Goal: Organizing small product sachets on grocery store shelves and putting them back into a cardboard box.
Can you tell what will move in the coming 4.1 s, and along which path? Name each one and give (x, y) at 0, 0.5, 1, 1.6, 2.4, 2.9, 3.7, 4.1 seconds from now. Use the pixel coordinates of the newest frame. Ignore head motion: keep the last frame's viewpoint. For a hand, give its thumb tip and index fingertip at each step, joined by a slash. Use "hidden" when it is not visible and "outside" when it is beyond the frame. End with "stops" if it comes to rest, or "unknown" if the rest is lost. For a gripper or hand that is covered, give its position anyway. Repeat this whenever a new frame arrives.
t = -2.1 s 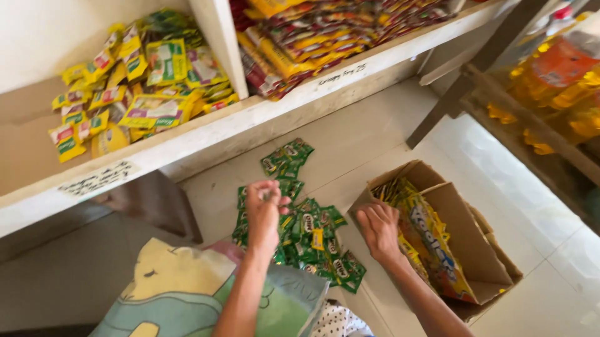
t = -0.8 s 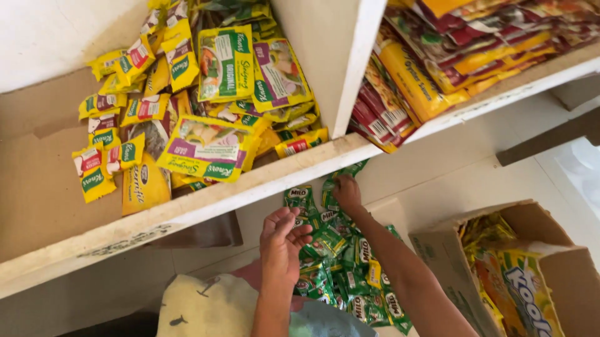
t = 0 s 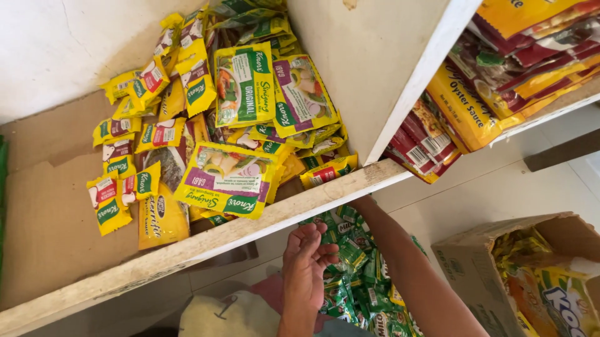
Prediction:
strip of green Milo sachets: hidden hidden (381, 194) outside (360, 325) (357, 313) (356, 305) (357, 313)
left hand: (314, 235)/(313, 230) (312, 236)/(311, 230) (312, 241)/(313, 235) (336, 251)/(347, 245) (360, 296)/(361, 275) (353, 289)/(355, 273) stops
right hand: (335, 191)/(336, 178) (338, 190)/(341, 176) (385, 194)/(390, 184) outside (385, 278)/(377, 267) (382, 289)/(380, 277) (383, 279)/(385, 269) (384, 290)/(389, 278)

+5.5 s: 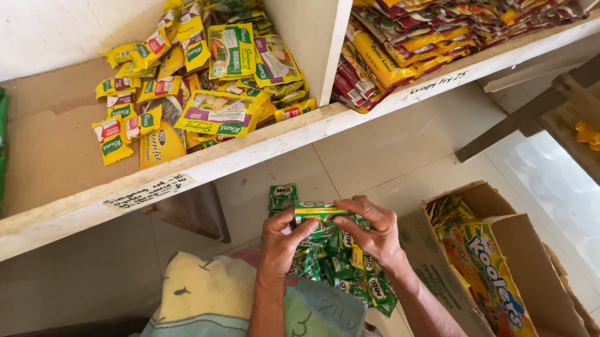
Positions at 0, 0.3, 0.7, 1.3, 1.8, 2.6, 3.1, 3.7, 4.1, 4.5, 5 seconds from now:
strip of green Milo sachets: (321, 221) (317, 221) (313, 220) (294, 213) (285, 218) (282, 216) (279, 225) (284, 241) (296, 243) (299, 242) (289, 237)
left hand: (315, 223)/(316, 213) (317, 221)/(315, 212) (316, 214)/(294, 191) (267, 196)/(274, 191) (238, 198)/(246, 189) (234, 202)/(243, 191) (233, 217)/(254, 206) (198, 251)/(219, 233) (202, 276)/(229, 246) (205, 268)/(232, 238) (248, 228)/(268, 220)
right hand: (335, 223)/(336, 202) (335, 217)/(335, 206) (333, 210)/(333, 205) (311, 243)/(307, 220) (313, 250)/(314, 241) (312, 239)/(309, 235) (316, 235)/(312, 204) (371, 198)/(368, 190) (386, 187)/(384, 177) (363, 206)/(359, 197) (329, 240)/(314, 232)

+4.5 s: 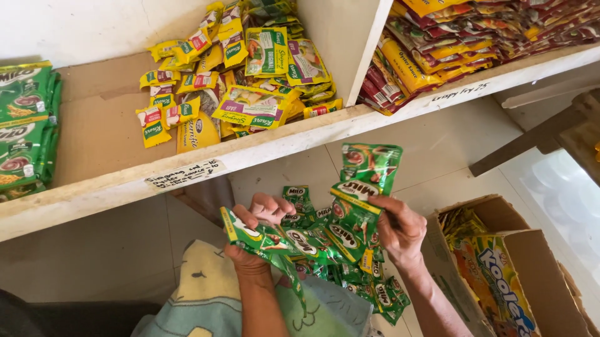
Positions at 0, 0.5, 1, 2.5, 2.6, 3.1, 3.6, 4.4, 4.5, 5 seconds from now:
strip of green Milo sachets: (317, 236) (306, 231) (310, 230) (287, 238) (287, 237) (289, 245) (293, 239) (296, 226) stops
left hand: (228, 253)/(254, 226) (267, 221)/(285, 215) (291, 226)/(303, 214) (237, 231)/(261, 216) (238, 231)/(262, 212) (247, 246)/(266, 226) (253, 236)/(269, 211) (274, 208)/(282, 192) (276, 207)/(282, 192) (285, 207)/(265, 182)
right hand: (379, 207)/(376, 197) (345, 237)/(331, 227) (322, 218)/(322, 204) (320, 249)/(307, 213) (314, 251)/(311, 221) (306, 238)/(306, 224) (305, 236)/(309, 230) (321, 235)/(314, 227) (319, 238)/(312, 210) (310, 232)/(323, 190)

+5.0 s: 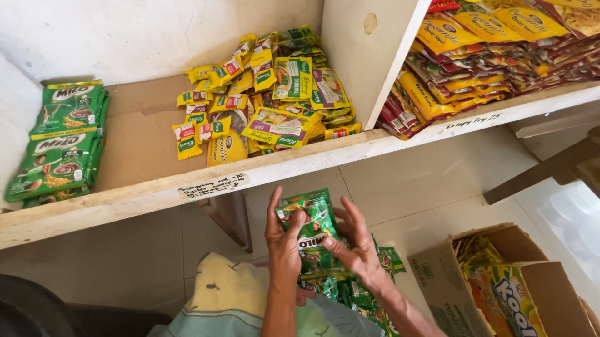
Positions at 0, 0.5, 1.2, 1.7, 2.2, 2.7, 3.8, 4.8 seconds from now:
strip of green Milo sachets: (312, 232) (319, 230) (321, 232) (320, 234) (329, 237) (324, 237) (347, 249) (301, 242)
left hand: (303, 213)/(284, 189) (316, 220)/(303, 207) (311, 218)/(307, 212) (300, 212)/(300, 206) (311, 214)/(307, 203) (310, 212)/(299, 204) (326, 215)/(316, 208) (243, 208)/(240, 186)
right hand: (326, 238)/(339, 199) (334, 210)/(335, 203) (337, 212)/(339, 207) (322, 224)/(332, 194) (320, 234)/(327, 224) (337, 265)/(337, 221) (367, 260)/(342, 225) (315, 251)/(299, 199)

